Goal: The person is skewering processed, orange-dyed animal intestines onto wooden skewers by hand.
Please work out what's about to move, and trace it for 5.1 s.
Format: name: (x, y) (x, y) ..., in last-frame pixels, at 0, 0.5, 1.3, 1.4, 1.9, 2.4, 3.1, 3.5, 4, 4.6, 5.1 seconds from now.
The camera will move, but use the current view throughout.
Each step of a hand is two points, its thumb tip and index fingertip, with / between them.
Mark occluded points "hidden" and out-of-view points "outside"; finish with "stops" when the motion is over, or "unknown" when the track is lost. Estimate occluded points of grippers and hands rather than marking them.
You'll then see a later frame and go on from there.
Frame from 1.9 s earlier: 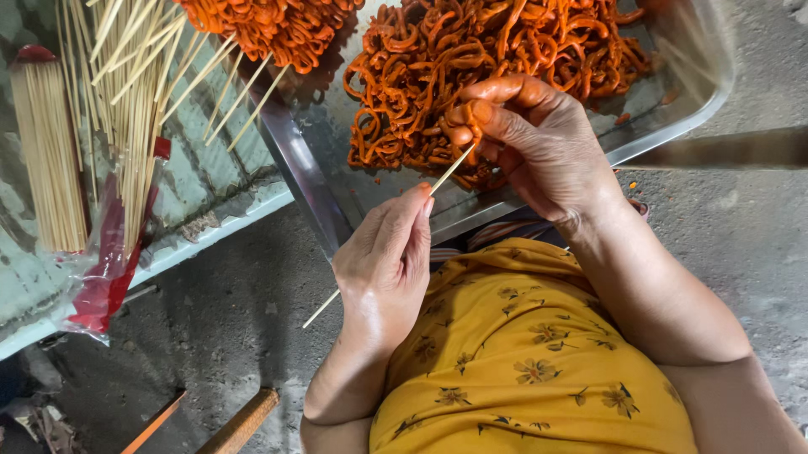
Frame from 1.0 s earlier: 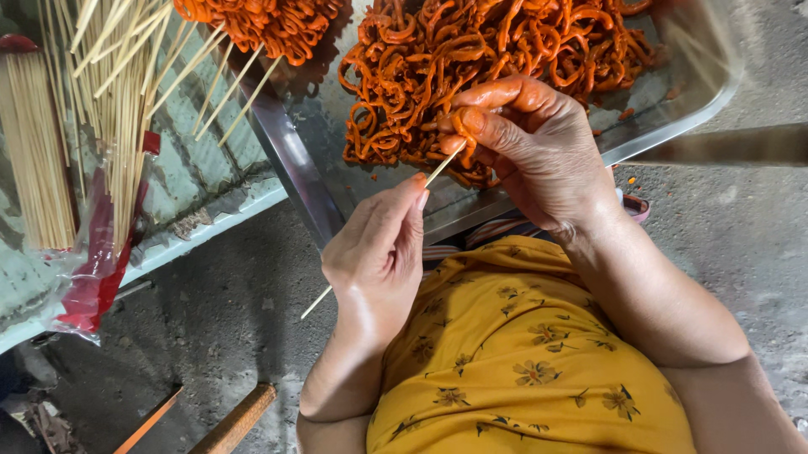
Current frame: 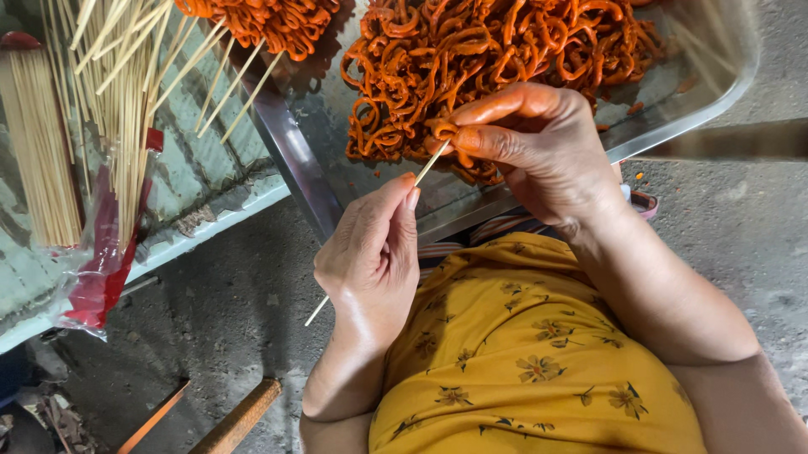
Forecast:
orange intestine strand: (443, 131) (439, 136) (449, 130) (448, 132) (448, 137) (448, 146) (431, 157) (435, 155) stops
right hand: (473, 138)/(473, 114) (496, 110)/(498, 81) (494, 114)/(480, 95) (485, 123)/(471, 105) (484, 126)/(470, 108) (480, 144)/(468, 129) (496, 117)/(481, 96) (487, 130)/(471, 114) (478, 142)/(469, 117) (464, 141)/(456, 117) (471, 118)/(466, 87)

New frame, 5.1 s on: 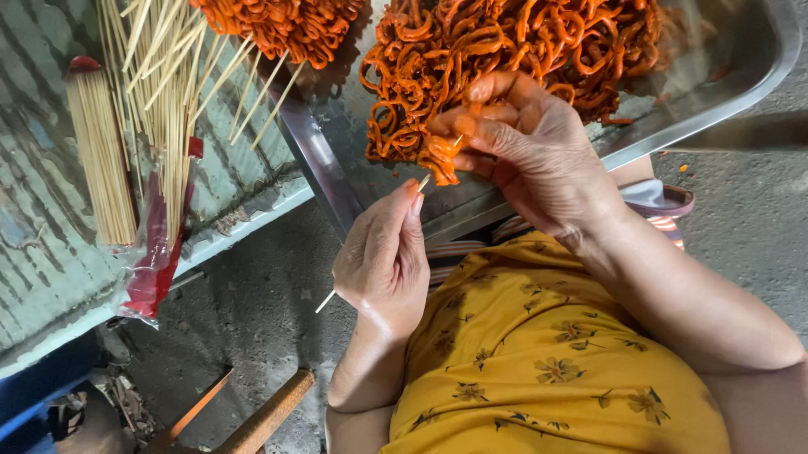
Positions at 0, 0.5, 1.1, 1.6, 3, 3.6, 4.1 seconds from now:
right hand: (480, 123)/(477, 91) (481, 135)/(478, 102) (482, 125)/(502, 117) (483, 118)/(466, 104) (473, 152)/(457, 142) (463, 142)/(447, 124) (497, 118)/(482, 110)

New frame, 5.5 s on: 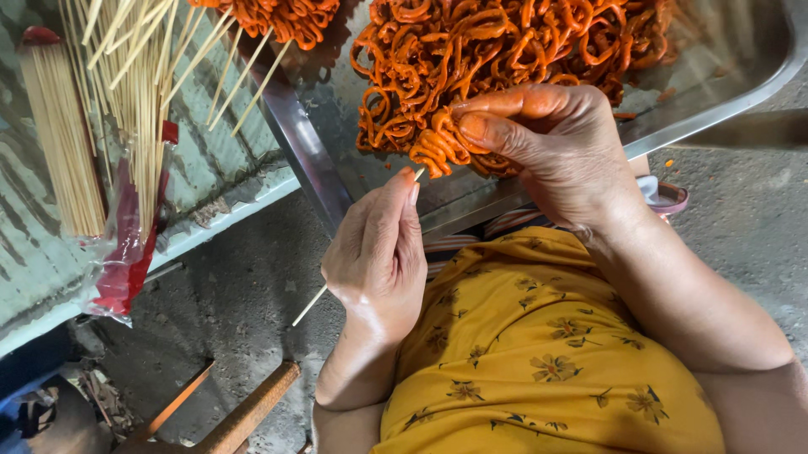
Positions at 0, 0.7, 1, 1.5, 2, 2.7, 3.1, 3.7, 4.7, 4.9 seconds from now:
wooden skewer: (418, 174) (421, 174) (408, 171) (421, 171) (422, 170) (431, 177) (433, 170) (410, 187) (338, 187) (332, 187)
orange intestine strand: (441, 145) (436, 151) (428, 140) (446, 141) (446, 139) (451, 150) (448, 144) (422, 161) (343, 159) (339, 156)
left hand: (413, 185)/(401, 172) (416, 187)/(406, 172) (403, 179)/(393, 169) (417, 184)/(409, 169) (419, 182)/(408, 170) (427, 187)/(416, 176) (428, 180)/(416, 169) (405, 205)/(397, 192) (340, 206)/(333, 195) (334, 199)/(323, 187)
right hand: (480, 128)/(474, 104) (472, 146)/(466, 123) (543, 101)/(513, 50) (496, 118)/(482, 96) (492, 133)/(482, 105) (490, 132)/(482, 114) (471, 121)/(452, 96) (441, 148)/(421, 130) (536, 152)/(529, 100) (592, 49)/(596, 25)

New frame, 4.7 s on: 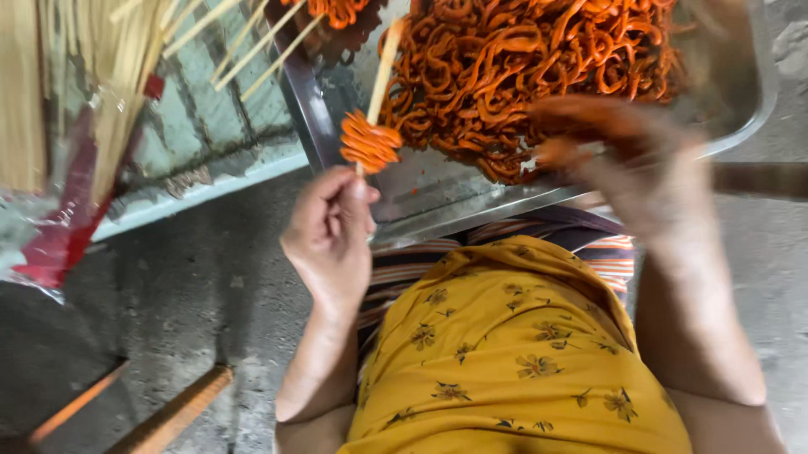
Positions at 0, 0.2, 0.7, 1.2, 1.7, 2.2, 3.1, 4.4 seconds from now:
wooden skewer: (360, 168) (360, 164) (364, 164) (368, 163) (370, 165) (368, 161) (369, 161) (440, 188)
orange intestine strand: (370, 141) (373, 135) (375, 135) (380, 137) (384, 137) (381, 134) (381, 133) (462, 167)
orange intestine strand: hidden hidden (517, 60) (643, 57) (615, 101) (576, 114) (581, 122) (558, 98)
left hand: (359, 187)/(353, 175) (360, 176)/(350, 163) (364, 177)/(356, 166) (367, 176)/(361, 167) (370, 177)/(362, 166) (367, 175)/(360, 164) (370, 174)/(362, 163) (431, 197)/(425, 185)
right hand: (555, 157)/(558, 110) (612, 78)/(621, 57) (566, 45)/(557, 23) outside (656, 81)/(619, 59) (599, 115)/(595, 93) (598, 126)/(596, 102) (578, 82)/(567, 64)

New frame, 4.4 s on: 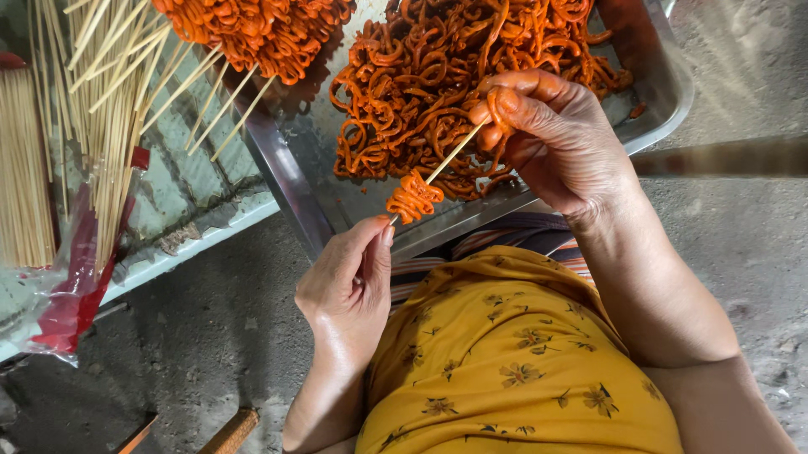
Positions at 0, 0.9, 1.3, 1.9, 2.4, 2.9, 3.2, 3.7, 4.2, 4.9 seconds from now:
orange intestine strand: (497, 116) (485, 109) (482, 108) (481, 101) (482, 105) (480, 110) (485, 110) (498, 105) (498, 100) (495, 96)
right hand: (512, 100)/(500, 83) (512, 109)/(504, 92) (507, 110)/(502, 92) (504, 114)/(502, 88) (512, 108)/(508, 89) (508, 112)/(502, 95) (511, 118)/(504, 97) (520, 102)/(503, 87) stops

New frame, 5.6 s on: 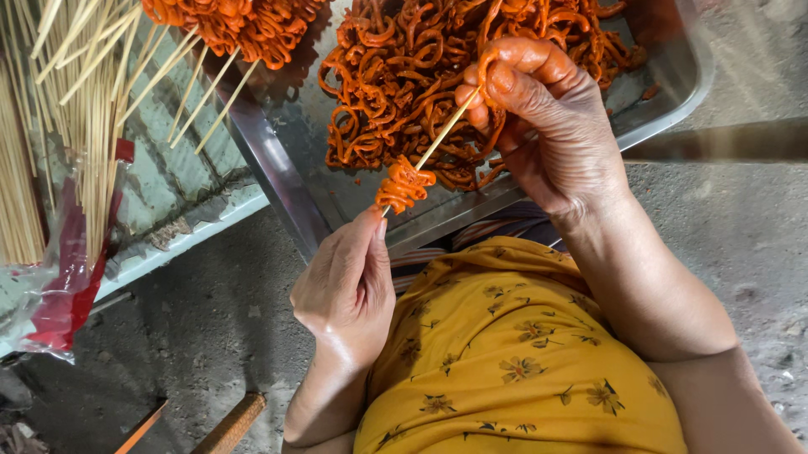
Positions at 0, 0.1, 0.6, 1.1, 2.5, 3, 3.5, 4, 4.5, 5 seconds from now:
wooden skewer: (385, 211) (384, 212) (382, 211) (381, 211) (385, 204) (362, 202) (382, 203) (382, 209) (378, 206) (380, 202)
orange intestine strand: (404, 184) (403, 186) (400, 184) (399, 185) (405, 178) (380, 178) (401, 178) (402, 185) (397, 181) (398, 179)
orange intestine strand: (486, 76) (483, 75) (472, 89) (468, 101) (459, 119) (453, 109) (468, 107) stops
left hand: (384, 223)/(371, 212) (386, 225)/(372, 212) (382, 223)/(368, 210) (377, 223)/(366, 210) (380, 218)/(371, 202) (358, 213)/(348, 199) (375, 216)/(367, 203) (378, 228)/(367, 215) (376, 215)/(365, 203) (377, 215)/(366, 201)
right hand: (508, 79)/(504, 54) (502, 81)/(504, 63) (503, 87)/(491, 63) (493, 91)/(487, 71) (477, 100)/(461, 96) (512, 119)/(517, 101) (508, 87)/(504, 71) (503, 100)/(499, 80) (509, 84)/(488, 75) (499, 95)/(496, 81)

